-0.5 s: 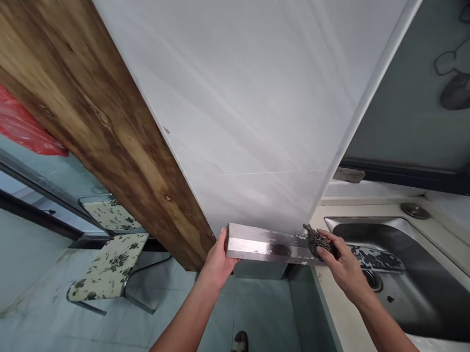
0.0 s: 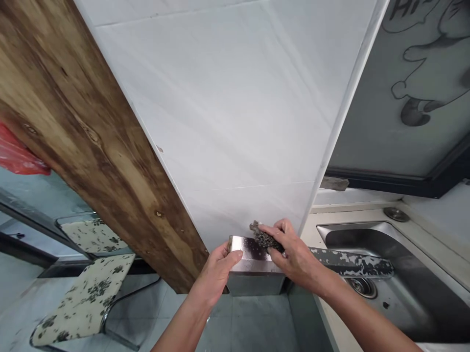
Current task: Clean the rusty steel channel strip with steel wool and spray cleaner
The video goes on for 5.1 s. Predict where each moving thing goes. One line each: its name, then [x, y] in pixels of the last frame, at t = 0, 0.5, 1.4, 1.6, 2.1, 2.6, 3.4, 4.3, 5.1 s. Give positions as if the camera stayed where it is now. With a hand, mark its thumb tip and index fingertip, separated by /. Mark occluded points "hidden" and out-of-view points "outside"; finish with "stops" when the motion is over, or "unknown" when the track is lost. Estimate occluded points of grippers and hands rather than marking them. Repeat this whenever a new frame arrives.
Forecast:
long steel channel strip: [311, 258] [301, 254] [327, 251] [317, 247] [344, 245] [338, 245] [293, 247] [314, 275] [319, 279]
steel wool scrubber: [266, 239] [329, 253] [342, 250] [301, 240] [359, 257] [318, 247] [291, 247] [275, 247] [264, 269]
left hand: [245, 250]/[248, 245] [247, 244]/[253, 234] [244, 222]/[244, 223] [243, 218]/[242, 218] [247, 215]/[250, 214] [246, 214]/[244, 211] [240, 215]/[247, 215] [248, 221]/[249, 230] [248, 219]/[249, 232]
right hand: [273, 249]/[257, 228] [332, 257]/[320, 243] [347, 251]/[338, 243] [308, 247]/[299, 231] [361, 262]/[355, 252] [325, 263]/[320, 241] [294, 255]/[290, 237] [277, 247]/[271, 239] [271, 276]/[262, 272]

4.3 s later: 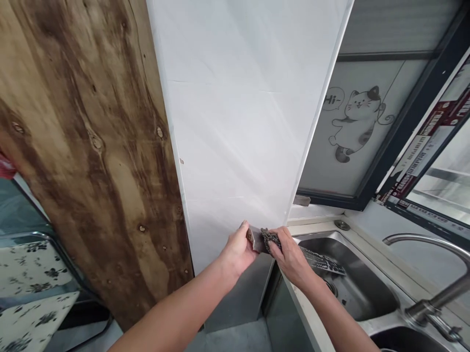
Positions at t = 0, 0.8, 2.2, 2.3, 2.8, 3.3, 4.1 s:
long steel channel strip: [300, 254] [303, 257] [303, 257] [303, 258] [276, 255] [278, 273] [293, 253]
steel wool scrubber: [271, 240] [265, 257] [260, 268] [270, 273] [271, 234] [277, 249] [274, 231]
left hand: [249, 221]/[252, 227] [249, 220]/[251, 229] [253, 216]/[257, 227] [253, 217]/[257, 228] [249, 225]/[254, 237] [245, 269]/[238, 252] [294, 241]/[281, 213]
right hand: [273, 240]/[267, 234] [270, 261]/[263, 259] [270, 279]/[254, 260] [280, 279]/[264, 264] [275, 238]/[265, 234] [279, 248]/[274, 241] [285, 238]/[278, 239]

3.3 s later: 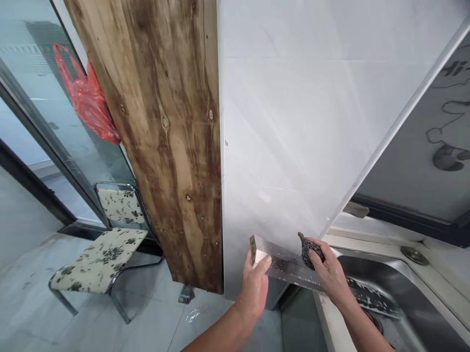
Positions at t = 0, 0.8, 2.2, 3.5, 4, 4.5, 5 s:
long steel channel strip: [307, 276] [342, 265] [374, 226] [375, 222] [375, 220] [376, 230] [381, 228]
steel wool scrubber: [310, 251] [312, 231] [338, 225] [335, 223] [334, 222] [332, 231] [336, 232]
left hand: [271, 258]/[266, 240] [336, 249]/[325, 213] [359, 250]/[369, 210] [357, 251]/[368, 213] [356, 248]/[364, 214] [361, 252]/[367, 216] [360, 256]/[368, 220]
right hand: [313, 250]/[307, 241] [325, 242]/[315, 241] [350, 238]/[341, 236] [351, 231]/[340, 227] [350, 234]/[338, 231] [349, 244]/[337, 241] [350, 242]/[340, 235]

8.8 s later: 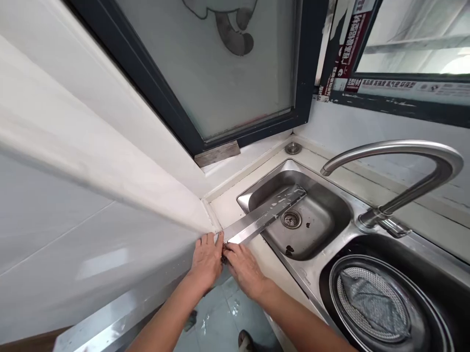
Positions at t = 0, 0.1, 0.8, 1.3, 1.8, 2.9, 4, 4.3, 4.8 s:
long steel channel strip: [226, 238] [226, 245] [224, 247] [226, 259] [230, 260] [222, 270] [231, 265] [228, 270] [228, 268]
steel wool scrubber: [225, 253] [249, 235] [233, 248] [240, 252] [256, 236] [260, 223] [280, 211] [264, 226] [273, 214]
left hand: [217, 260]/[222, 233] [218, 264]/[223, 233] [220, 267]/[222, 234] [218, 286]/[220, 248] [217, 291]/[219, 253] [195, 306]/[201, 273] [212, 291]/[221, 257] [208, 301]/[218, 261] [204, 298]/[216, 262]
right hand: [234, 258]/[224, 250] [251, 241]/[244, 235] [243, 246]/[238, 246] [247, 252]/[241, 253] [250, 248]/[245, 249] [262, 227]/[258, 226] [282, 213]/[276, 209] [267, 232]/[261, 228] [274, 220]/[270, 219]

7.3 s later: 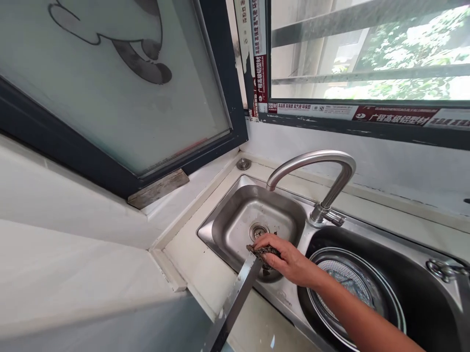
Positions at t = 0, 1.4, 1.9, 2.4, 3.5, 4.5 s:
long steel channel strip: hidden hidden hidden [216, 330] [237, 301] [240, 294]
steel wool scrubber: [264, 253] [270, 267] [266, 261] [283, 251] [266, 236] [249, 281]
right hand: [265, 253]/[256, 252] [278, 272]/[269, 271] [270, 262]/[260, 259] [281, 252]/[271, 245] [269, 249]/[256, 244] [254, 277]/[248, 280]

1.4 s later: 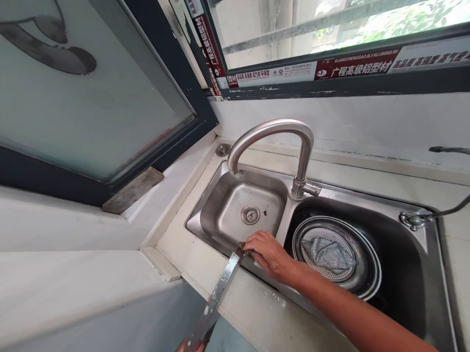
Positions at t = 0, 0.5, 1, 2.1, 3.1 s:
long steel channel strip: hidden hidden [211, 310] [226, 283] [228, 277]
steel wool scrubber: [246, 249] [243, 244] [259, 232] [245, 221] [232, 264]
right hand: [254, 252]/[245, 254] [247, 245]/[237, 244] [257, 234]/[247, 228] [249, 232]/[237, 230] [237, 259]/[232, 263]

